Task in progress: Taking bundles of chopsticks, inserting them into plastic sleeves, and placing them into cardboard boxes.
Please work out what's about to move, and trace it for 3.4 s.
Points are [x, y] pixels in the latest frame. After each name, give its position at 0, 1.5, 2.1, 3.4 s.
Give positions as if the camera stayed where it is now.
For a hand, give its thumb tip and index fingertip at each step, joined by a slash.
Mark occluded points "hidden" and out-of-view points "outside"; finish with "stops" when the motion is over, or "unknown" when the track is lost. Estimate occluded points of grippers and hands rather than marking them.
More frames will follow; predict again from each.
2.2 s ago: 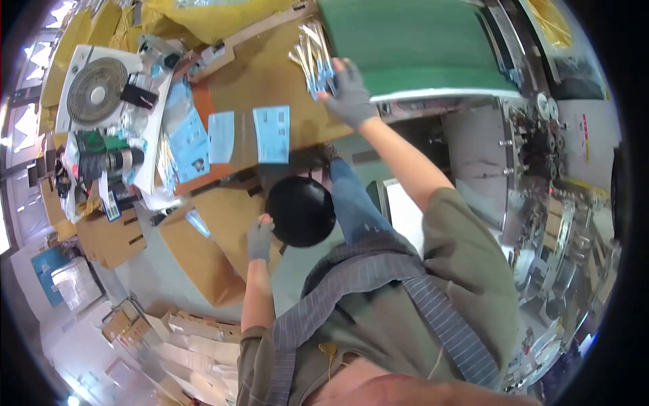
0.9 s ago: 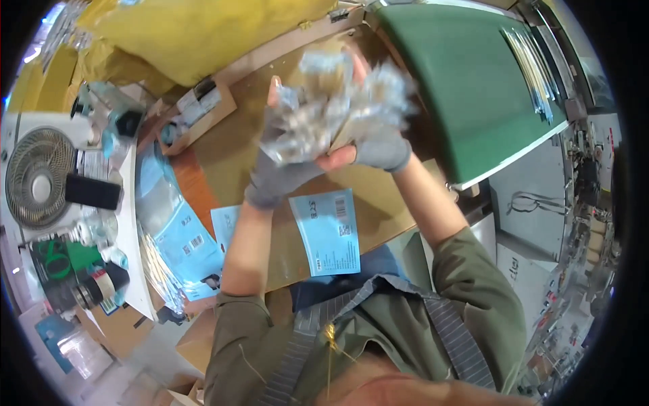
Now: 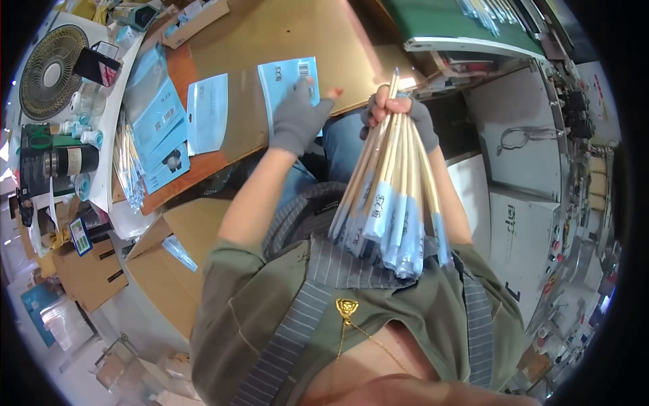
bundle of wrapped chopsticks: [390, 188] [328, 183] [312, 209] [260, 88]
blue and clear plastic sleeve: [251, 105] [279, 79] [247, 74] [240, 68]
left hand: [335, 94]/[308, 84] [285, 99]/[274, 118] [247, 78]/[238, 72] [276, 134]/[282, 127]
right hand: [397, 101]/[383, 105] [316, 105]/[303, 111] [286, 125]/[264, 101] [279, 120]/[273, 107]

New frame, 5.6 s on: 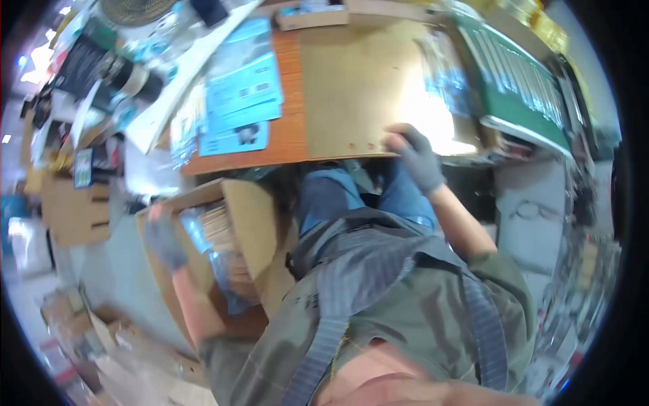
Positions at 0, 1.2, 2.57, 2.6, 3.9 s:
bundle of wrapped chopsticks: [444, 73] [405, 61] [398, 66] [389, 65] [372, 165]
left hand: [170, 213]/[172, 206] [369, 77]/[348, 56] [378, 54]/[367, 61] [371, 51]/[368, 59] [368, 152]/[377, 139]
right hand: [387, 143]/[381, 137] [435, 39]/[446, 36] [394, 54]/[410, 60] [379, 58]/[396, 60] [360, 121]/[339, 109]

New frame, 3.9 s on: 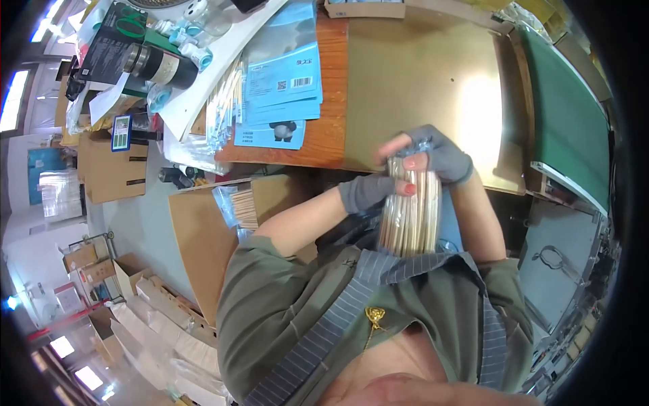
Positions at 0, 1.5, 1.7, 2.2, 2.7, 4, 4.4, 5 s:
bundle of wrapped chopsticks: [411, 208] [409, 210] [408, 213] [407, 220] [420, 223] [470, 170] [299, 265] [257, 248]
blue and clear plastic sleeve: [282, 56] [279, 64] [276, 70] [318, 41] [361, 87] [439, 107] [283, 299] [259, 246]
blue and clear plastic sleeve: hidden hidden hidden hidden [311, 52] [321, 76] stops
left hand: [411, 190]/[427, 172] [267, 111]/[264, 95] [264, 117]/[264, 105] [333, 60]/[321, 62] [385, 115]/[387, 117] [318, 56]/[343, 68] [274, 260]/[299, 249] [248, 247]/[242, 246]
right hand: [411, 160]/[392, 136] [425, 146]/[423, 155] [424, 146]/[423, 155] [413, 154]/[399, 147] [408, 146]/[394, 124] [513, 82]/[508, 75] [324, 346]/[289, 359] [366, 217]/[346, 193]

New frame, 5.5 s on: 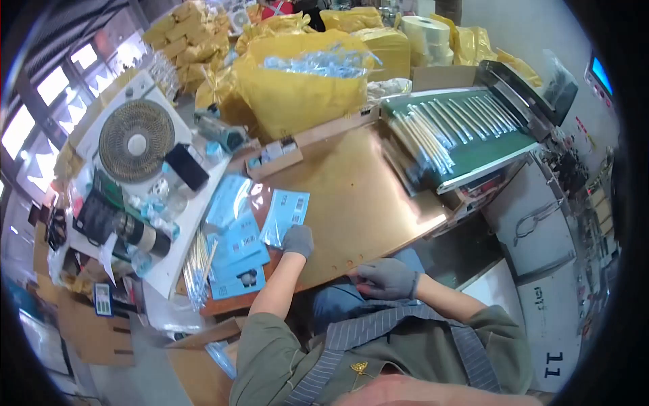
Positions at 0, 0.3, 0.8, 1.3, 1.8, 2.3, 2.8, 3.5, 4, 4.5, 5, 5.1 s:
blue and clear plastic sleeve: [264, 211] [267, 207] [310, 211] [313, 218] [328, 231] [332, 243] [339, 226] [301, 195] [330, 192] [274, 202] stops
bundle of wrapped chopsticks: hidden [396, 164] [396, 164] [396, 164] [396, 164] [396, 164] [396, 164] [396, 164] [385, 167] [376, 178] [379, 174] [379, 174]
left hand: [307, 239]/[302, 237] [304, 237]/[303, 235] [332, 237]/[329, 234] [335, 265]/[331, 255] [341, 259]/[327, 250] [343, 242]/[345, 243] [360, 238]/[353, 239] [297, 222]/[293, 213] [376, 219]/[369, 197] [364, 210]/[351, 190] [369, 193]/[353, 181] [368, 193]/[351, 182]
right hand: [363, 289]/[353, 276] [372, 270]/[364, 259] [349, 234]/[343, 223] [360, 254]/[360, 248] [356, 243]/[356, 239] [355, 244]/[353, 231] [347, 256]/[341, 253] [305, 232]/[301, 225] [383, 165]/[396, 160] [378, 168]/[392, 162] [394, 242]/[407, 219] [394, 242]/[406, 219]

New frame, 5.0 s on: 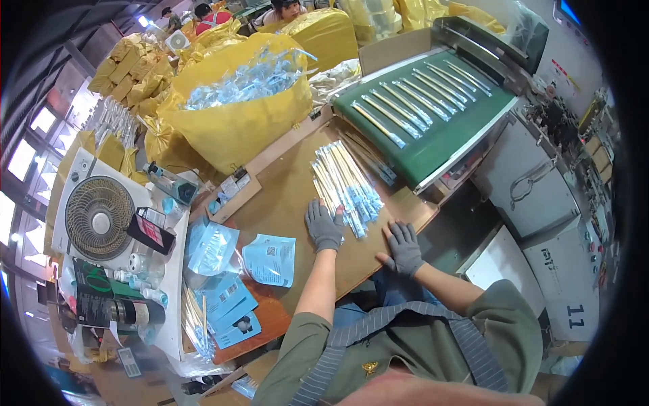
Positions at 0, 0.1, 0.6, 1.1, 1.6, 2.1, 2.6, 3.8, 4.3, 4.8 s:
bundle of wrapped chopsticks: [347, 189] [347, 189] [347, 189] [347, 189] [347, 189] [347, 189] [347, 189] [333, 196] [303, 190] [371, 293]
left hand: [341, 209]/[321, 200] [340, 209]/[319, 201] [338, 208]/[319, 201] [335, 213]/[317, 204] [335, 213]/[316, 203] [335, 213]/[317, 203] [335, 213]/[317, 203] [308, 178]/[322, 180] [322, 211]/[308, 188] [347, 268]/[366, 255]
right hand: [379, 256]/[387, 228] [379, 257]/[386, 228] [378, 257]/[386, 227] [375, 259]/[384, 230] [375, 259]/[384, 230] [375, 259]/[384, 229] [376, 259]/[385, 230] [320, 180]/[340, 171] [316, 201]/[309, 159] [337, 263]/[325, 250]

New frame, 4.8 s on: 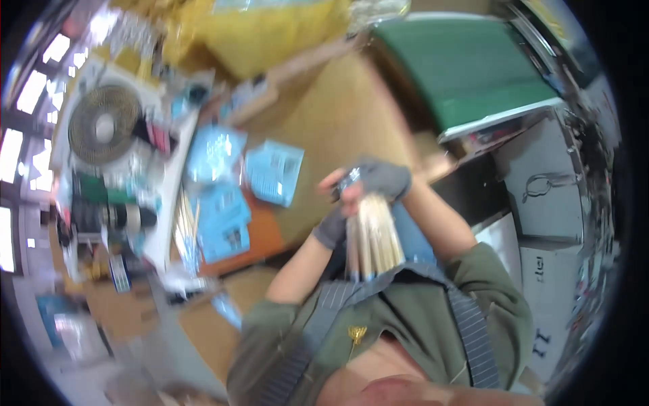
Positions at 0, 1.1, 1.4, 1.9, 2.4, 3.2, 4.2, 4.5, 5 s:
blue and clear plastic sleeve: [246, 165] [320, 218] [315, 202] [291, 161] [293, 230] [256, 320] hidden hidden hidden
bundle of wrapped chopsticks: [370, 231] [360, 264] [334, 218] [287, 183] [280, 233] [256, 320] hidden hidden hidden
bundle of wrapped chopsticks: hidden hidden hidden hidden hidden hidden [379, 113] [375, 107] [339, 129]
left hand: [352, 197]/[374, 189] [338, 267]/[336, 259] [301, 200]/[299, 196] [232, 142]/[231, 140] [251, 231]/[274, 207] [227, 325]/[227, 323] [236, 187]/[227, 179] [327, 152]/[310, 138] [323, 143]/[306, 131]
right hand: [344, 188]/[335, 171] [372, 253]/[374, 250] [369, 186]/[375, 170] [301, 139]/[311, 138] [248, 312]/[248, 308] [303, 282]/[290, 272] [356, 211]/[354, 202] [347, 129]/[366, 98] [348, 118]/[361, 106]

